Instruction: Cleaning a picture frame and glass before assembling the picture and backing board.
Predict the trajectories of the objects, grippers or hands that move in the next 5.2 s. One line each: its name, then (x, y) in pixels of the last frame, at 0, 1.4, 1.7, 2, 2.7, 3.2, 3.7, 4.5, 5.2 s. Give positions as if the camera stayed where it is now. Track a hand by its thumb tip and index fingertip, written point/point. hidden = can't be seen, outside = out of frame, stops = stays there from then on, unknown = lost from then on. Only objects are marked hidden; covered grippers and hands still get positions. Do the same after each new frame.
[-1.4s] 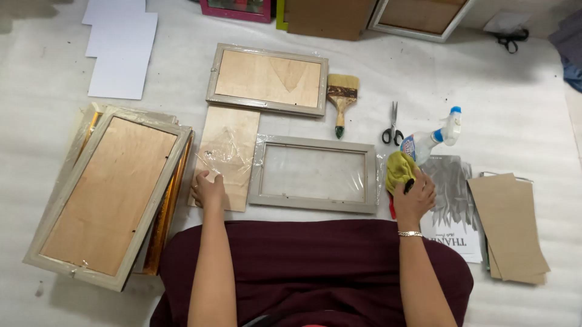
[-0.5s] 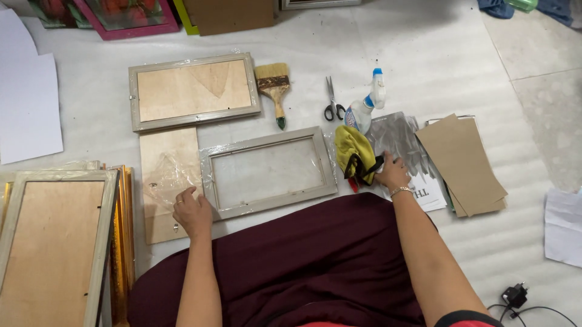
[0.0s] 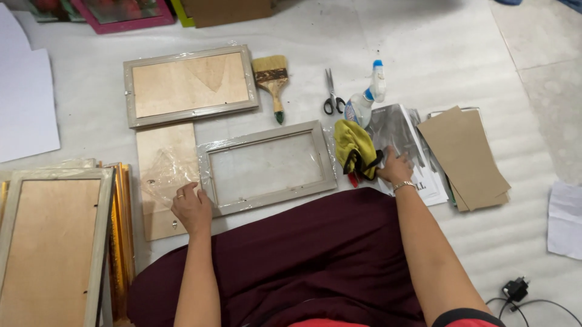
picture sheet with grey print and white back: (400, 145) (285, 222) (277, 172) (268, 166) stops
clear plastic sheet: (171, 177) (171, 177) (171, 177) (171, 177) (171, 177) (173, 179) (167, 179) (285, 168) (275, 168)
left hand: (200, 193)/(197, 186) (213, 187)/(212, 179) (191, 178)/(224, 174) (230, 192)/(222, 166) (231, 196)/(228, 183) (183, 189)/(150, 198) (157, 176)/(152, 180) (304, 201)/(305, 197) (249, 193)/(240, 179)
right hand: (375, 171)/(391, 146) (303, 197)/(292, 193) (294, 144)/(290, 141) (286, 141)/(280, 128) (308, 175)/(307, 159) (331, 159)/(333, 144) (342, 159)/(347, 139) (321, 153)/(324, 140) (325, 164)/(322, 157)

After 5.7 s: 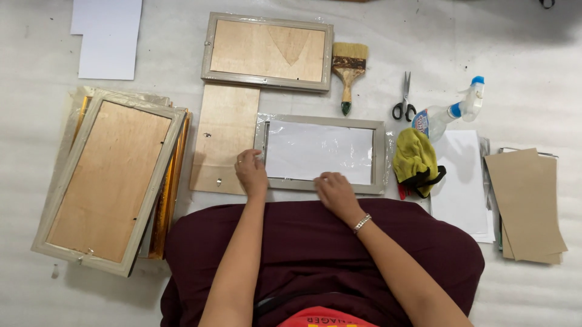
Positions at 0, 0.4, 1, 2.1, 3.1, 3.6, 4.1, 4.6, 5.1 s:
plywood backing board with metal hangers: (225, 139) (225, 139) (225, 139) (225, 139) (225, 139) (228, 139) (228, 137) (273, 128) (306, 148)
left hand: (259, 161)/(263, 155) (284, 165)/(286, 160) (316, 203)/(299, 174) (292, 151)/(280, 132) (266, 145)/(248, 127) (233, 172)/(193, 157) (212, 171)/(201, 166) (236, 163)/(230, 151) (218, 140)/(239, 133)
right hand: (319, 186)/(317, 181) (313, 188)/(313, 174) (323, 186)/(313, 170) (352, 168)/(356, 154) (356, 169)/(365, 156) (331, 172)/(328, 159) (327, 182)/(322, 169) (359, 157)/(365, 143) (366, 171)/(364, 168)

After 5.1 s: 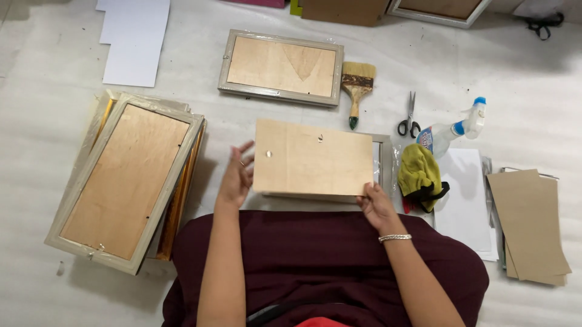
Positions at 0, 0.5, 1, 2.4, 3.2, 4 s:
plywood backing board with metal hangers: (314, 159) (303, 162) (301, 160) (326, 162) stops
left hand: (233, 145)/(251, 141) (261, 167)/(255, 159) (259, 167)/(252, 160) (293, 174)/(272, 155) (276, 172)/(274, 161) (279, 151)/(279, 135)
right hand: (370, 184)/(368, 181) (366, 181)/(370, 168) (368, 182)/(374, 168) (362, 180)/(379, 166) stops

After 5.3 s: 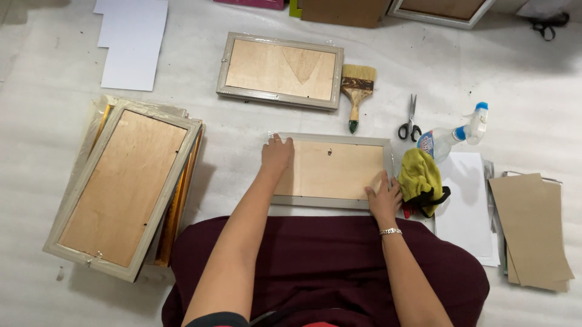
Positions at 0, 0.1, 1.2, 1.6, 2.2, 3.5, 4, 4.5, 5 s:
plywood backing board with metal hangers: (328, 170) (328, 171) (325, 169) (325, 169) (326, 167) (325, 176) (326, 169) (327, 184) (327, 184)
left hand: (284, 159)/(287, 139) (288, 166)/(285, 140) (273, 167)/(268, 165) (276, 168)/(267, 169) (266, 145)/(268, 143) (293, 142)/(293, 147) (269, 149)/(269, 141) (279, 183)/(262, 172) (275, 186)/(261, 165)
right hand: (367, 185)/(386, 171) (364, 183)/(381, 161) (309, 145)/(306, 143) (310, 145)/(306, 143) (310, 149)/(305, 143) (311, 161)/(308, 155) (310, 159)/(304, 148) (377, 186)/(389, 177) (371, 194)/(383, 177)

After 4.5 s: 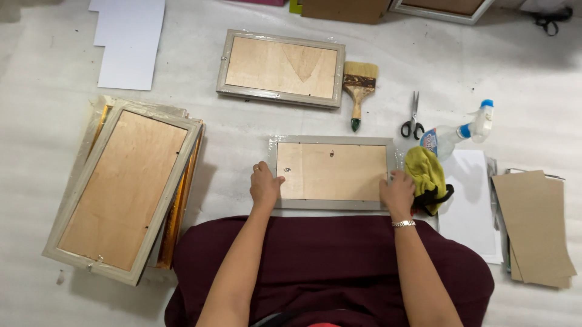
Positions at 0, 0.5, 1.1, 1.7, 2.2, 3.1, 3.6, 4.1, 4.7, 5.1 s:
grey picture frame with glass: (332, 173) (327, 173) (330, 159) (336, 188) (327, 179) (331, 174) stops
left hand: (283, 180)/(266, 169) (280, 183)/(265, 162) (289, 178)/(270, 161) (273, 190)/(253, 186) (276, 196)/(258, 180) (282, 187)/(274, 170) (302, 199)/(303, 192) (303, 193)/(302, 191) stops
right hand: (382, 182)/(393, 173) (376, 191)/(388, 173) (385, 166)/(391, 144) (387, 208)/(395, 194) (379, 200)/(391, 190) (370, 189)/(368, 185) (359, 200)/(362, 199) stops

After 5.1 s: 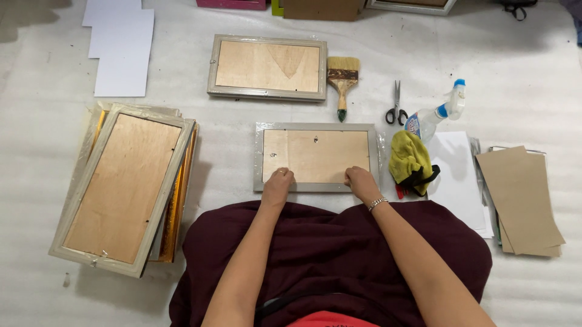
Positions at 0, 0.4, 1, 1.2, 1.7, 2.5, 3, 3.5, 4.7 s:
left hand: (291, 178)/(291, 176) (290, 177)/(292, 178) (287, 171)/(281, 166) (274, 168)/(256, 157) (275, 171)/(263, 157) (274, 172)/(261, 154) (293, 175)/(277, 154) stops
right hand: (344, 183)/(350, 181) (349, 173)/(352, 174) (352, 170)/(353, 170) (357, 166)/(358, 167) (372, 162)/(372, 157) (366, 166)/(368, 161) (337, 139)/(339, 131) (337, 140)/(342, 137) (288, 139)/(285, 134)

